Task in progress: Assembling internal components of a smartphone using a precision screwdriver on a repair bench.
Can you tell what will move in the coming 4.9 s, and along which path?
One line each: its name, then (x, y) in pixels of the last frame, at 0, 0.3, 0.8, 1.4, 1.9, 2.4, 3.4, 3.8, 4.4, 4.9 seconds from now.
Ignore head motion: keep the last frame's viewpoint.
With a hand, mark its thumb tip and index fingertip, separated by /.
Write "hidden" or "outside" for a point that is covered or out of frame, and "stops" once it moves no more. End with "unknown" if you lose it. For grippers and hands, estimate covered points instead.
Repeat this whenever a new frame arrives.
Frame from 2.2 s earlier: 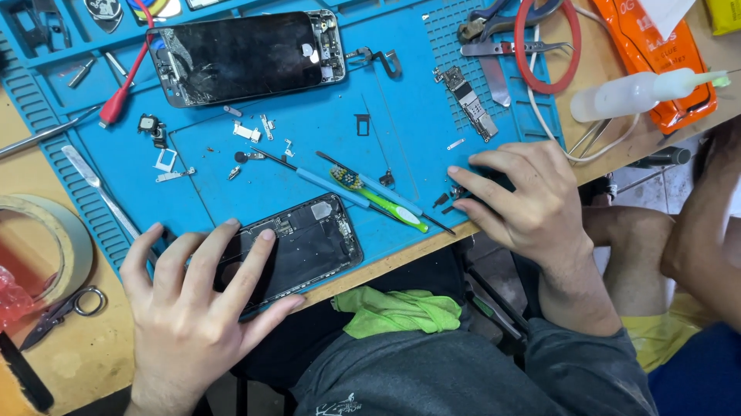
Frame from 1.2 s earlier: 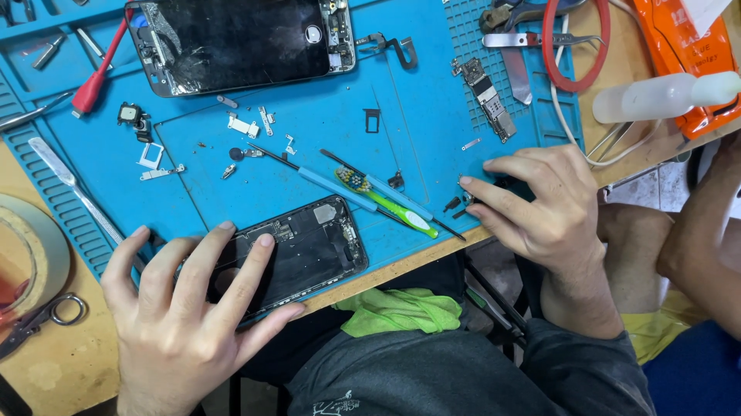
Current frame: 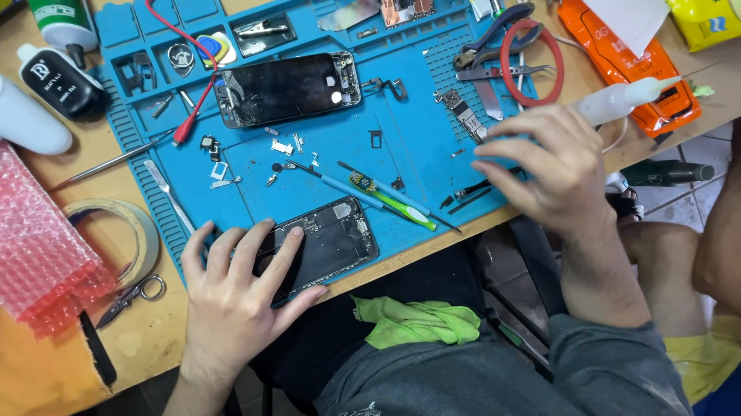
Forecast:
black precision screwdriver with silver cap: hidden hidden hidden hidden (530, 126) (515, 169) (383, 216) (345, 218) (340, 222) (352, 262)
left hand: (328, 284)/(296, 232) (327, 286)/(294, 235) (321, 287)/(290, 236) (323, 289)/(291, 236) (326, 286)/(293, 235) (329, 285)/(294, 234) (262, 291)/(252, 282) (253, 287)/(237, 284) (249, 285)/(242, 288) (243, 284)/(238, 294)
right hand: (468, 158)/(482, 148) (479, 13)/outside unknown

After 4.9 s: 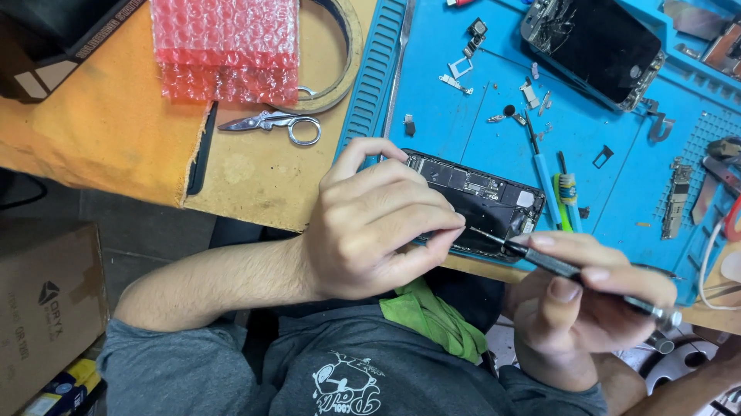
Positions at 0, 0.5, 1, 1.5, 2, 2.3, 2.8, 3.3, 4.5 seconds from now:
black precision screwdriver with silver cap: (567, 272) (529, 308) (528, 304) (530, 301) (528, 300) (527, 301) (530, 300) (536, 292) (536, 285)
right hand: (568, 275)/(593, 274) (510, 310)/(543, 316) (513, 307)/(538, 309) (517, 301)/(543, 303) (517, 304)/(547, 308) (515, 305)/(542, 306) (517, 303)/(550, 305) (526, 294)/(552, 283) (525, 287)/(561, 284)

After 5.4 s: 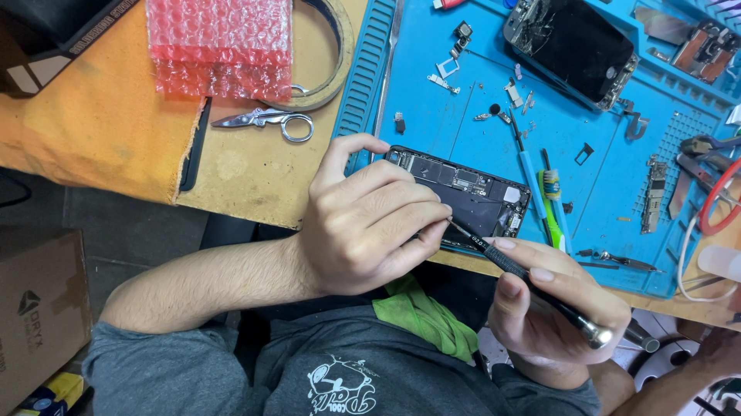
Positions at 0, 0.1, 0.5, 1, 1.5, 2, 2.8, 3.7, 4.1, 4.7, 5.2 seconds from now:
black precision screwdriver with silver cap: (523, 276) (523, 276) (559, 271) (583, 249) (558, 230) (550, 226) (549, 224) (543, 218) (544, 204) (539, 196) (540, 196)
left hand: (449, 207)/(446, 211) (449, 207)/(446, 211) (457, 210)/(452, 202) (478, 262)/(478, 183) (467, 255)/(473, 181) (466, 252)/(469, 178) (469, 236)/(472, 190) (473, 257)/(470, 181) (473, 257)/(470, 179) (473, 243)/(468, 179) (471, 240)/(468, 179)
right hand: (514, 278)/(548, 275) (515, 277)/(550, 277) (554, 271)/(588, 278) (575, 247)/(604, 248) (549, 228)/(576, 230) (544, 223)/(570, 225) (538, 216)/(566, 221) (517, 224)/(586, 197) (516, 214)/(549, 188) (524, 210)/(562, 180) (518, 210)/(556, 187)

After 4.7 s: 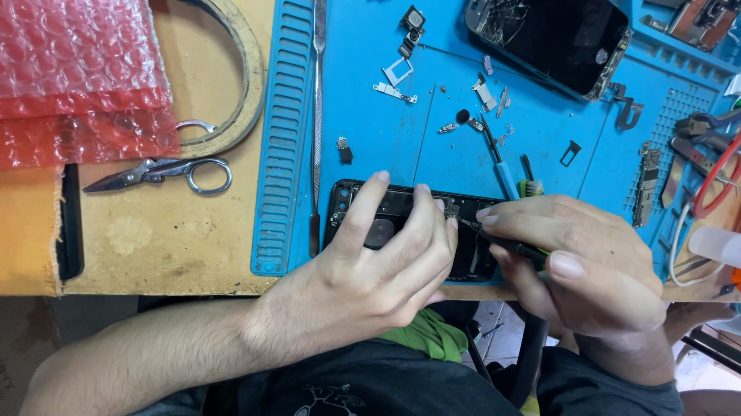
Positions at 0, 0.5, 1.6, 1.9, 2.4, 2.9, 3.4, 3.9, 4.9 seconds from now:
left hand: (449, 281)/(436, 212) (446, 278)/(436, 212) (446, 274)/(440, 215) (447, 274)/(436, 214) (447, 276)/(438, 218) (447, 273)/(435, 214) (447, 271)/(436, 217) (442, 272)/(437, 220) (439, 269)/(432, 219)
right hand: (506, 253)/(553, 250) (498, 254)/(545, 254) (492, 254)/(555, 235) (488, 256)/(567, 219) (503, 251)/(572, 240) (512, 257)/(558, 254) (512, 253)/(556, 237) (506, 259)/(552, 237) (517, 253)/(569, 236)

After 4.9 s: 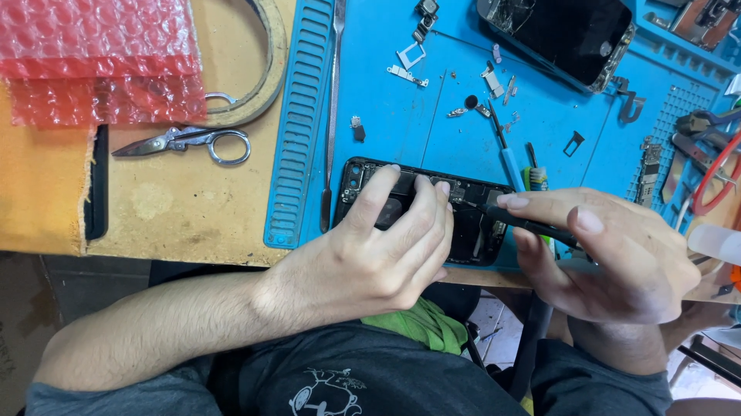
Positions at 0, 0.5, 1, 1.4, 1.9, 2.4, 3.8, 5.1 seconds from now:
black precision screwdriver with silver cap: (528, 225) (528, 226) (528, 225) (526, 227) (526, 227) (523, 226) (683, 280) (689, 250)
left hand: (446, 246)/(440, 197) (453, 255)/(442, 196) (455, 256)/(440, 196) (443, 244)/(442, 194) (449, 256)/(443, 197) (446, 253)/(445, 198) (453, 267)/(440, 205) (476, 272)/(458, 215)
right hand: (521, 231)/(572, 205) (514, 236)/(562, 220) (515, 232)/(565, 215) (517, 228)/(561, 217) (508, 227)/(554, 212) (507, 227)/(557, 211) (725, 293)/(691, 265) (686, 242)/(707, 231)

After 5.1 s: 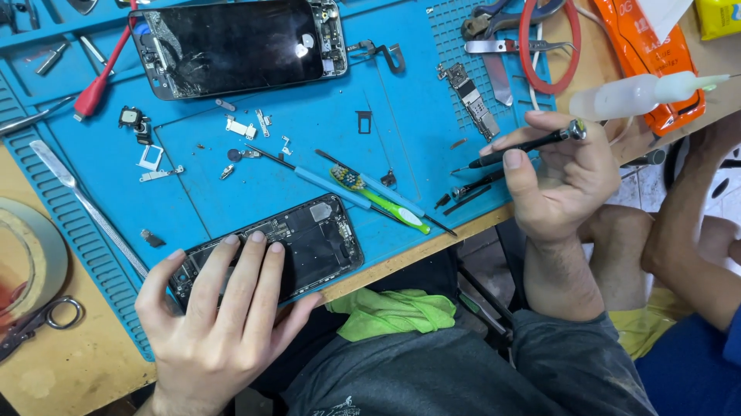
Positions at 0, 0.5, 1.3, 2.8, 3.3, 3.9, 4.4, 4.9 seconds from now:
black precision screwdriver with silver cap: (521, 149) (517, 141) (247, 146) (253, 139) (278, 128) (287, 128) (286, 131) (319, 184)
left hand: (320, 289)/(276, 251) (331, 313)/(292, 271) (207, 243)/(166, 232) (230, 212)/(189, 206) (199, 230)/(175, 233) (148, 269)/(153, 260) (134, 274)/(151, 268) (101, 275)/(147, 293)
right hand: (511, 145)/(528, 121) (512, 139)/(533, 115) (237, 151)/(239, 121) (246, 142)/(259, 112) (273, 127)/(284, 91) (286, 122)/(295, 81) (286, 128)/(297, 85) (338, 184)/(345, 159)

